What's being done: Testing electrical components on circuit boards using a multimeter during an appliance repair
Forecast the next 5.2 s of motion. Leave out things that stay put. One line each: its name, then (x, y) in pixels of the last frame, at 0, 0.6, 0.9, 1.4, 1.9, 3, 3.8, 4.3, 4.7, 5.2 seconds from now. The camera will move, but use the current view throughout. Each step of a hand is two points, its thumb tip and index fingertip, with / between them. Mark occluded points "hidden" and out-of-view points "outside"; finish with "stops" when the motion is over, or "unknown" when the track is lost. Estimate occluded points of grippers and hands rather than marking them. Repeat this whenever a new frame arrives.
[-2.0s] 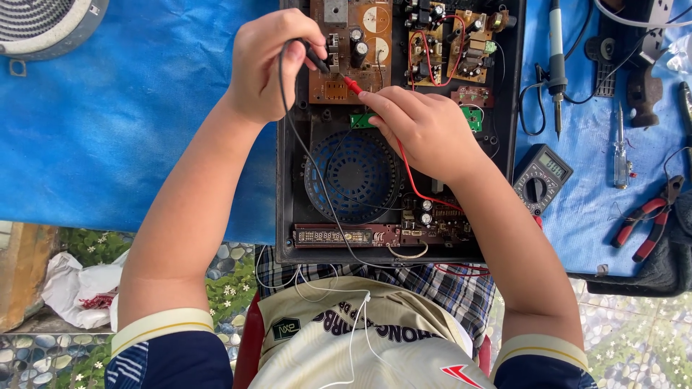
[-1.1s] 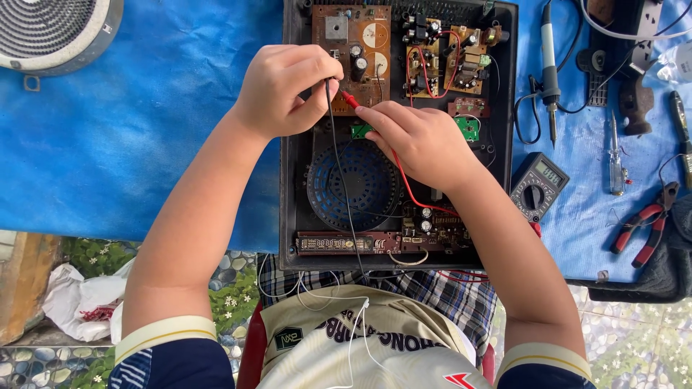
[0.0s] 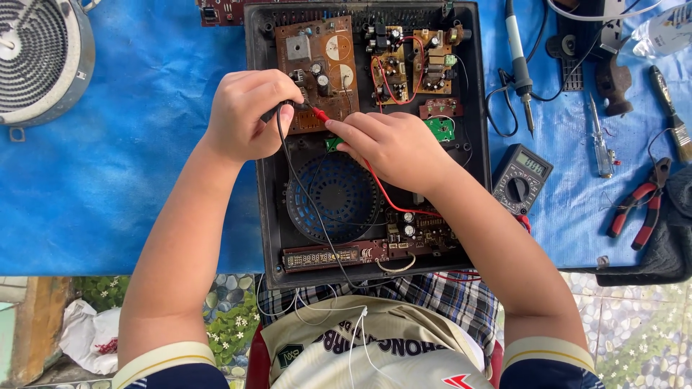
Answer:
black multimeter probe: (281, 107) (281, 108) (282, 109) (283, 109) (283, 109) (292, 102) (260, 45) (257, 48) (260, 36) (280, 33)
red multimeter probe: (323, 117) (322, 117) (322, 116) (322, 116) (324, 117) (342, 109) (365, 78) (330, 42) stops
left hand: (290, 103)/(299, 104) (291, 103)/(302, 106) (296, 107)/(306, 106) (297, 105)/(309, 106) (299, 103)/(310, 103) (299, 101)/(314, 99) (252, 48)/(269, 30) (247, 44)/(261, 29) (248, 39)/(262, 17) (270, 39)/(286, 26)
right hand: (341, 145)/(330, 122) (342, 145)/(330, 123) (341, 142)/(334, 126) (342, 142)/(333, 126) (341, 143)/(334, 126) (352, 128)/(352, 118) (378, 106)/(377, 95) (341, 43)/(333, 31) (342, 40)/(339, 36) (340, 45)/(335, 39)

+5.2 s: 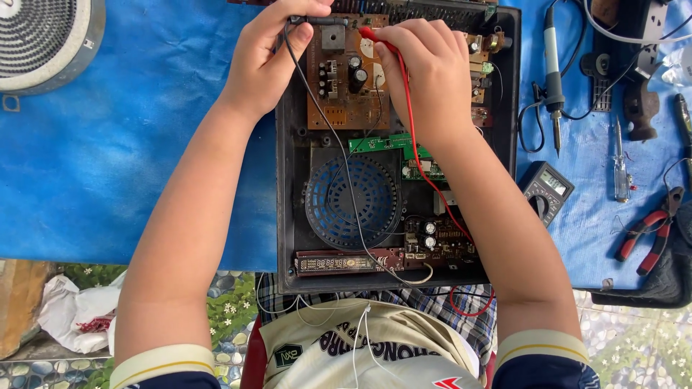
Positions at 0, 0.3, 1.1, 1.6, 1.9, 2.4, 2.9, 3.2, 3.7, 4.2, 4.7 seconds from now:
black multimeter probe: (321, 21) (331, 25) (329, 42) (328, 47) (354, 131) (401, 284) (410, 299) (405, 303) (407, 293) (405, 281) (391, 265)
red multimeter probe: (371, 35) (370, 34) (368, 34) (366, 34) (407, 127) (473, 274) (464, 262) (460, 260) (462, 257) (458, 259) (465, 273)
left hand: (310, 27)/(328, 13) (321, 31)/(337, 15) (332, 40)/(354, 33) (325, 43)/(353, 32) unknown

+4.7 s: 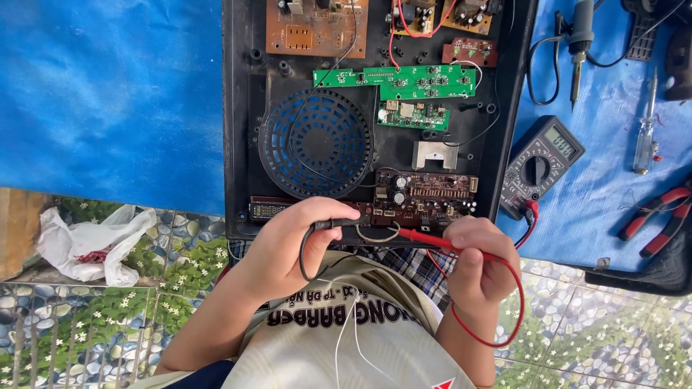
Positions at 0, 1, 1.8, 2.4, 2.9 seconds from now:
red multimeter probe: (428, 239) (377, 231) stops
left hand: (336, 229)/(355, 213) (336, 226)/(360, 207) (343, 229)/(365, 211) (345, 232)/(366, 217) (344, 232)/(368, 220)
right hand: (470, 245)/(451, 241) (397, 246)/(389, 237) (398, 251)/(388, 241) (393, 249)/(384, 240) (393, 246)/(384, 238)

